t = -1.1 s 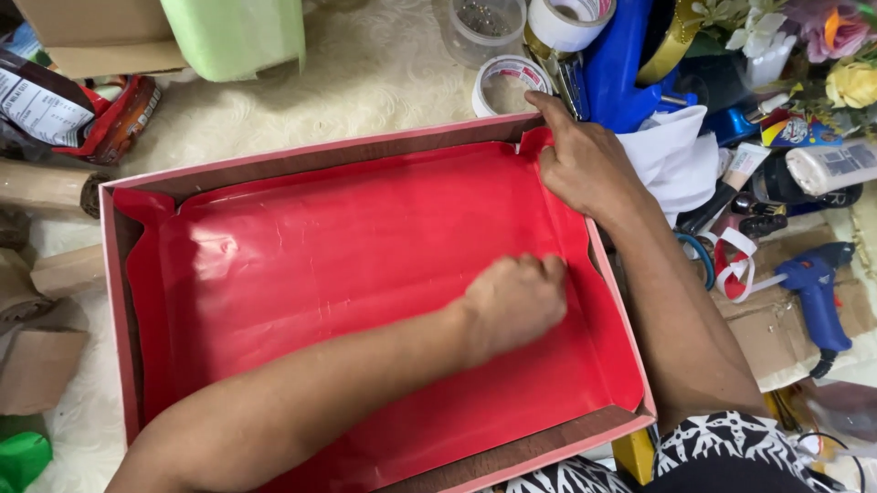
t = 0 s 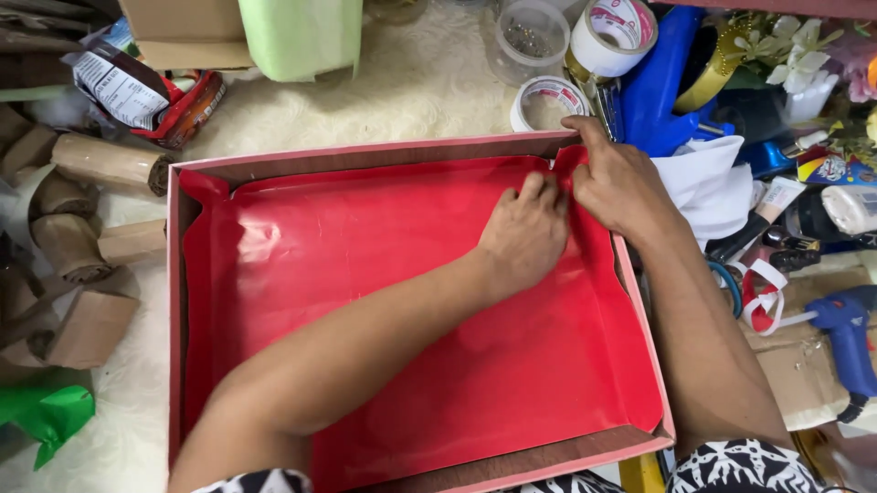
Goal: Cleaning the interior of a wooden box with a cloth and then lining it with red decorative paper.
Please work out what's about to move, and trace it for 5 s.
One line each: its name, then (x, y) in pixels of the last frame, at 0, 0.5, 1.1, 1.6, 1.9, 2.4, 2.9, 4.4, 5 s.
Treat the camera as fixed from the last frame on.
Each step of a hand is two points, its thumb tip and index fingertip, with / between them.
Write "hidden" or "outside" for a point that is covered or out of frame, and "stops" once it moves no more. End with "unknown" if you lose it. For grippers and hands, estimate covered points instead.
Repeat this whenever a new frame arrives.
shallow wooden box with pink rim: (411, 318) (427, 317) (423, 318) (424, 316) (424, 315) (428, 318) (423, 316) (414, 229) (412, 223)
red decorative paper sheet: (411, 318) (428, 321) (422, 321) (423, 319) (423, 319) (424, 323) (423, 321) (414, 229) (412, 230)
left hand: (549, 226)/(558, 204) (469, 236)/(454, 189) (257, 225)/(253, 212) (261, 231)/(260, 224) (259, 231)/(261, 224) (218, 337)/(258, 269) (205, 320)/(252, 260) (260, 243)/(246, 165) (216, 112)/(155, 49)
right hand: (585, 170)/(567, 126) (585, 172)/(568, 129) (589, 176)/(566, 130) (591, 175)/(566, 130) (590, 175)/(565, 131) (598, 174)/(571, 133) (574, 130)/(580, 109) (567, 88)/(591, 75) (317, 151)/(310, 147)

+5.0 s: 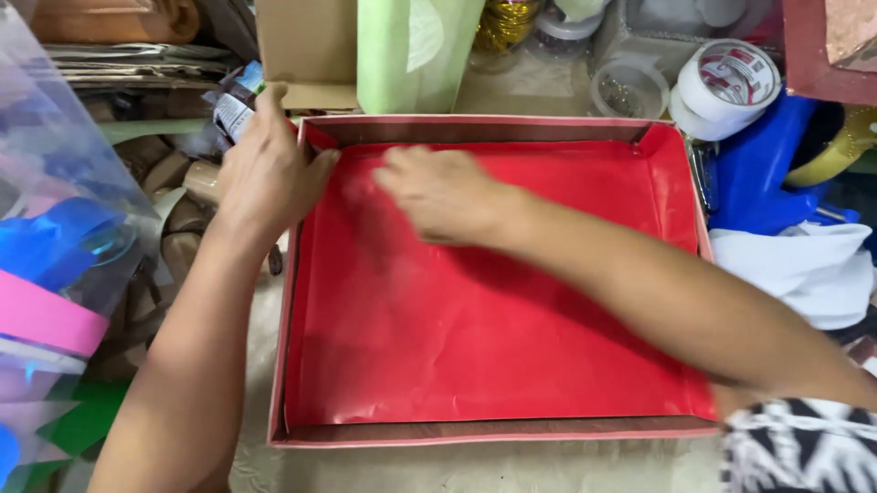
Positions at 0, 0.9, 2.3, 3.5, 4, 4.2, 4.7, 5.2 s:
shallow wooden box with pink rim: (493, 274) (508, 271) (489, 281) (478, 285) (476, 280) (471, 282) (472, 277) (473, 273)
red decorative paper sheet: (493, 281) (507, 276) (489, 284) (479, 288) (473, 282) (468, 285) (472, 277) (478, 276)
left hand: (329, 156)/(286, 98) (306, 136)/(308, 91) (352, 204)/(337, 192) (424, 195)/(420, 198) (631, 179)/(625, 166) (650, 210)/(630, 161) (649, 248)/(638, 206) (657, 396)/(674, 384)
right hand: (411, 196)/(405, 191) (363, 328)/(366, 343) (435, 190)/(431, 159) (652, 152)/(658, 124) (663, 133)/(665, 120) (660, 146)/(665, 120) (669, 162)/(662, 118) (670, 159)/(665, 114)

